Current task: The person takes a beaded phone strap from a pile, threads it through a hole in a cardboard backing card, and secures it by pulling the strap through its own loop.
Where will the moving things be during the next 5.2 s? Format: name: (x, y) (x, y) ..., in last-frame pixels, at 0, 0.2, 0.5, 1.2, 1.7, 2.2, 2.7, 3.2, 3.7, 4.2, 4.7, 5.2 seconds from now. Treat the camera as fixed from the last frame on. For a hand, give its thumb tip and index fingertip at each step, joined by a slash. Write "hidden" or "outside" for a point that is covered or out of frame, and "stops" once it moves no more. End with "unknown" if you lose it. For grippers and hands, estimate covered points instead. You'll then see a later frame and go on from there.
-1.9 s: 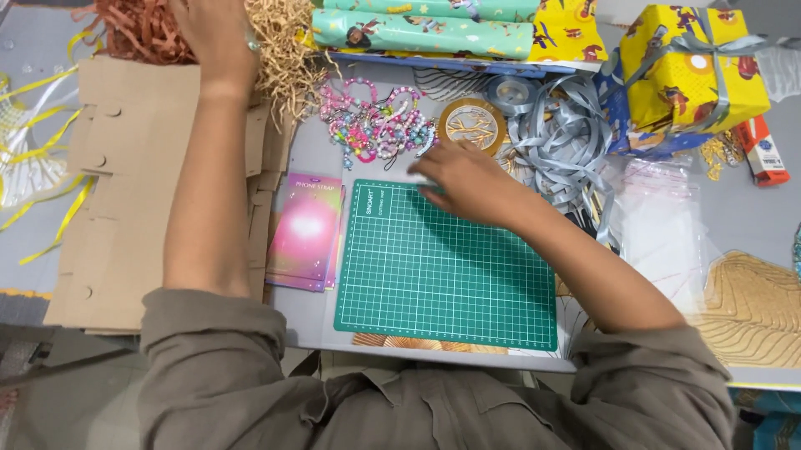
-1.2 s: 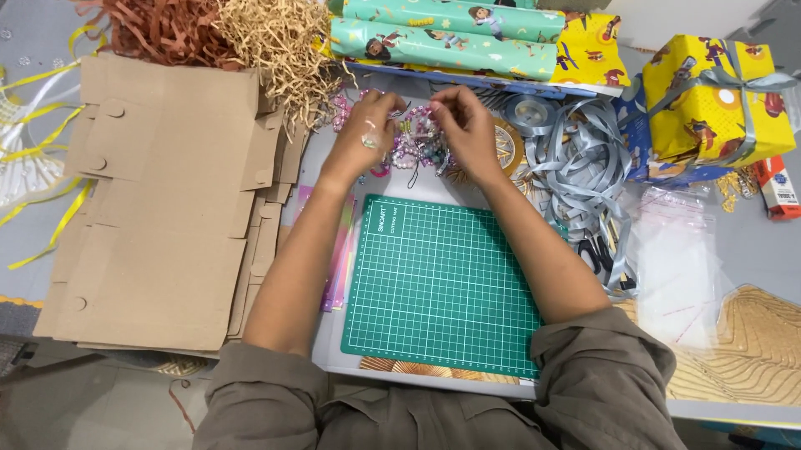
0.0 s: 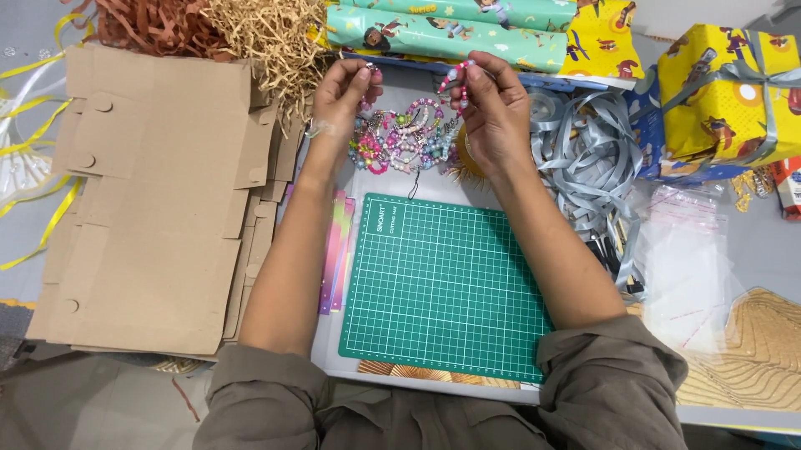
white pearl beaded phone strap: (405, 150) (405, 150) (405, 150) (405, 150) (405, 150) (405, 150) (405, 150) (405, 150) (405, 150) (405, 150) (405, 150) (359, 127)
neon yellow and pink beaded phone strap: (370, 156) (370, 156) (370, 156) (370, 156) (370, 156) (370, 156) (360, 142) (408, 107) (381, 128) (347, 156) stops
hot pink beaded phone strap: (456, 85) (422, 106) (420, 104) (420, 104) (417, 92) (423, 99) (413, 103) (413, 103) (413, 103) (416, 102) (431, 88) (412, 100)
left hand: (367, 72)/(369, 68) (377, 80)/(377, 73) (384, 96)/(383, 69) (346, 125)/(346, 108) (343, 98)/(342, 95) (341, 116)/(348, 106) (329, 106)/(335, 117) (332, 97)/(335, 99) (390, 142)/(386, 124) (338, 117)/(335, 101) (406, 156)/(398, 147) (345, 93)/(352, 92)
right hand: (470, 74)/(470, 58) (430, 106)/(426, 94) (393, 163)/(394, 143) (379, 158)/(376, 135) (432, 89)/(425, 93) (428, 96)/(430, 84) (390, 137)/(392, 134) (438, 90)/(435, 91) (405, 152)/(420, 128) (423, 100)/(423, 104) (439, 92)/(434, 84) (424, 123)/(430, 121)

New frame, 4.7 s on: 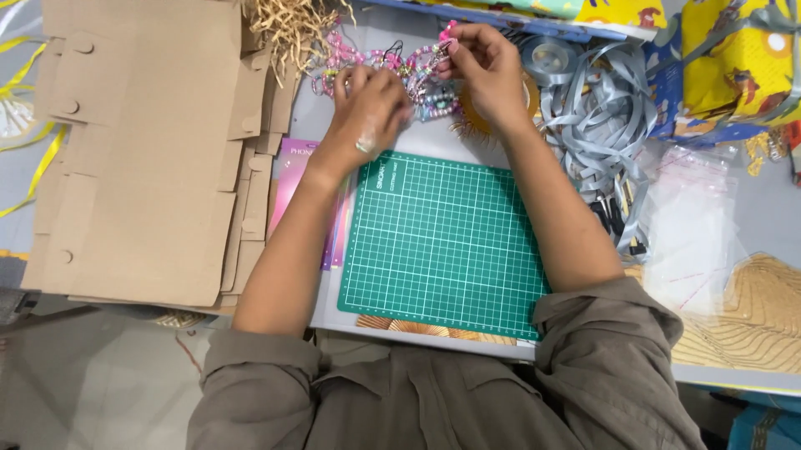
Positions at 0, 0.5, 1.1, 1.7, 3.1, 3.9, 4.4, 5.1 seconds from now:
white pearl beaded phone strap: (429, 106) (369, 81) (363, 82) (359, 70) (338, 94) (338, 94) (338, 94) hidden
hot pink beaded phone strap: (444, 44) (423, 58) (423, 58) (423, 58) hidden hidden hidden hidden
blue beaded phone strap: hidden hidden (449, 48) hidden (451, 27) (444, 75) hidden hidden
left hand: (415, 119)/(406, 109) (351, 46)/(358, 46) (352, 45)/(351, 50) (349, 48)/(349, 43) (430, 91)/(431, 81) (379, 61)/(376, 57) (407, 87)/(402, 54) (374, 60)/(376, 69)
right hand: (453, 48)/(448, 38) (436, 84)/(442, 81) (449, 48)/(443, 56) (384, 117)/(389, 95) (468, 19)/(471, 14) (453, 49)/(457, 50) (462, 29)/(461, 30) (477, 21)/(477, 27)

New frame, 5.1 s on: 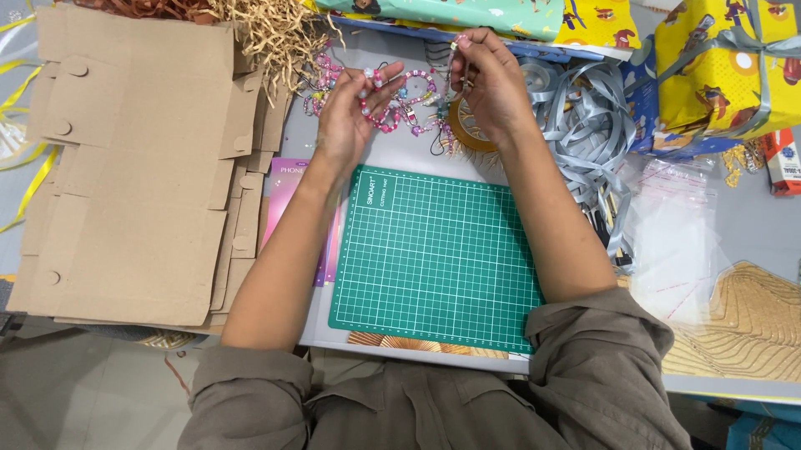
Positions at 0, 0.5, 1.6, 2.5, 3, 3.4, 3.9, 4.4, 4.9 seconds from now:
hot pink beaded phone strap: hidden hidden (442, 44) (406, 71) (404, 81) stops
left hand: (364, 78)/(365, 87) (376, 78)/(379, 77) (354, 94)/(362, 85) (398, 89)/(402, 86) (341, 73)/(349, 64) (369, 106)/(362, 103) (332, 75)/(328, 79) (360, 100)/(364, 88) (355, 96)/(361, 65)
right hand: (460, 42)/(461, 48) (440, 88)/(428, 92) (460, 34)/(453, 42) (432, 61)/(425, 59) (429, 83)/(430, 83) (393, 116)/(387, 92) (403, 91)/(409, 87) (422, 86)/(422, 75) (400, 104)/(404, 103)

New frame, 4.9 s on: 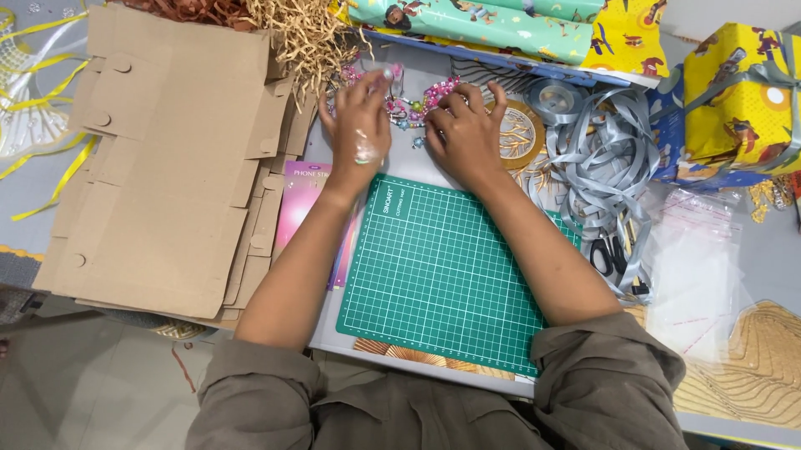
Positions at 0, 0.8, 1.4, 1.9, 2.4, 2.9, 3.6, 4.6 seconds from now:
light pink beaded phone strap: hidden (418, 124) (412, 112) (407, 100) (409, 115) (412, 132) (446, 156) (462, 148)
left hand: (385, 110)/(393, 80) (397, 94)/(411, 82) (354, 80)/(360, 77) (379, 83)/(399, 80) (377, 102)/(435, 112) (339, 89)/(436, 70) (448, 130)/(480, 123) (469, 154)/(470, 146)
right hand: (427, 120)/(431, 119) (424, 118)/(420, 94) (425, 127)/(412, 103) (433, 95)/(432, 70) (415, 123)/(403, 115) (466, 111)/(450, 104) (466, 107)/(469, 104) (485, 78)/(484, 77)

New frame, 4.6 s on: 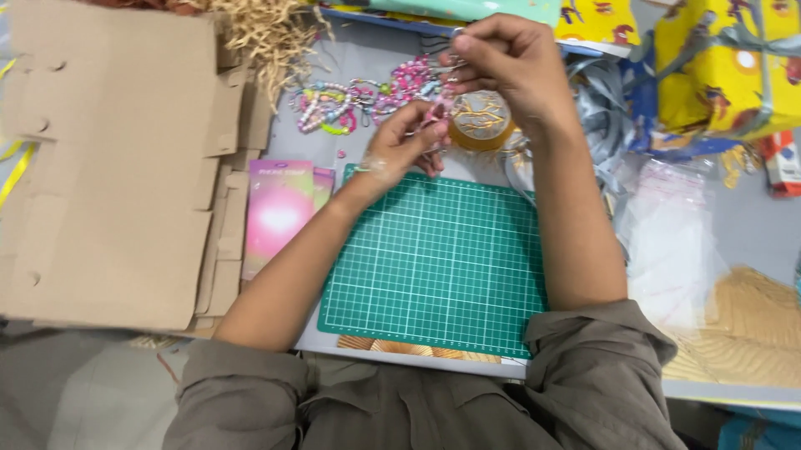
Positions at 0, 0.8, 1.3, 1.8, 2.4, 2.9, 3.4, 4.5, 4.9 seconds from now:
white pearl beaded phone strap: (320, 108) hidden hidden hidden (342, 74) (384, 94) (428, 152) (392, 118) (408, 130)
light pink beaded phone strap: (437, 122) (432, 94) (423, 96) (413, 108) hidden hidden hidden hidden hidden
left hand: (445, 129)/(446, 120) (337, 95)/(335, 100) (340, 92)/(321, 91) (351, 113)/(329, 112) (295, 31)/(329, 41) (336, 50)/(359, 77) (366, 66)/(430, 86) (382, 73)/(402, 68) (416, 106)/(422, 77)
right hand: (456, 44)/(455, 44) (454, 38)/(454, 38) (435, 52)/(434, 52) (424, 71)/(420, 42) (383, 101)/(368, 80) (426, 56)/(426, 40) (414, 90)/(415, 18) (380, 118)/(371, 87) (405, 85)/(401, 71)

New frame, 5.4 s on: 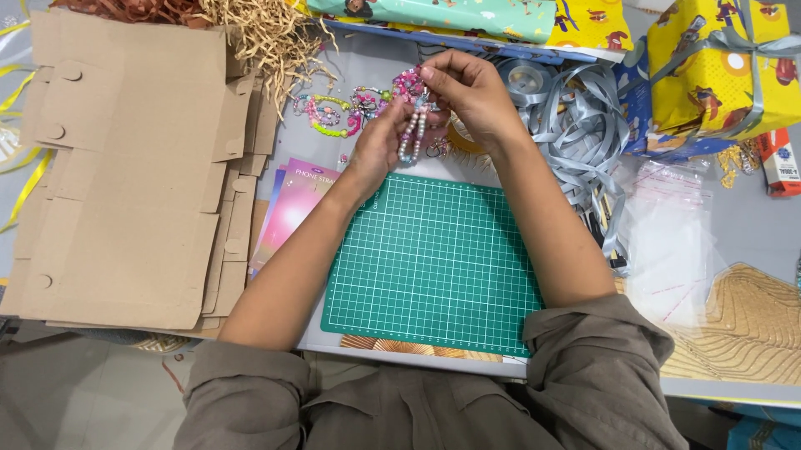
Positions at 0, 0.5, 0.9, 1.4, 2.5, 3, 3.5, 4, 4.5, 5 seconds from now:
white pearl beaded phone strap: (413, 135) (412, 145) (409, 146) (404, 145) (400, 147) (406, 148) (399, 142) (402, 146) (402, 145) (411, 135)
left hand: (406, 100)/(432, 111) (419, 111)/(413, 105) (412, 103)/(415, 101) (408, 99)/(408, 98) (406, 103)/(404, 103) (414, 106)/(414, 104) (401, 96)/(407, 98) (397, 96)/(397, 102) (401, 96)/(406, 102) (416, 95)/(419, 96)
right hand: (421, 73)/(420, 76) (413, 78)/(411, 81) (413, 78)/(410, 80) (412, 79)/(405, 76) (406, 89)/(404, 88) (421, 65)/(421, 64) (402, 98)/(400, 92) (402, 94)/(409, 97) (405, 87)/(405, 95) (428, 66)/(425, 58)

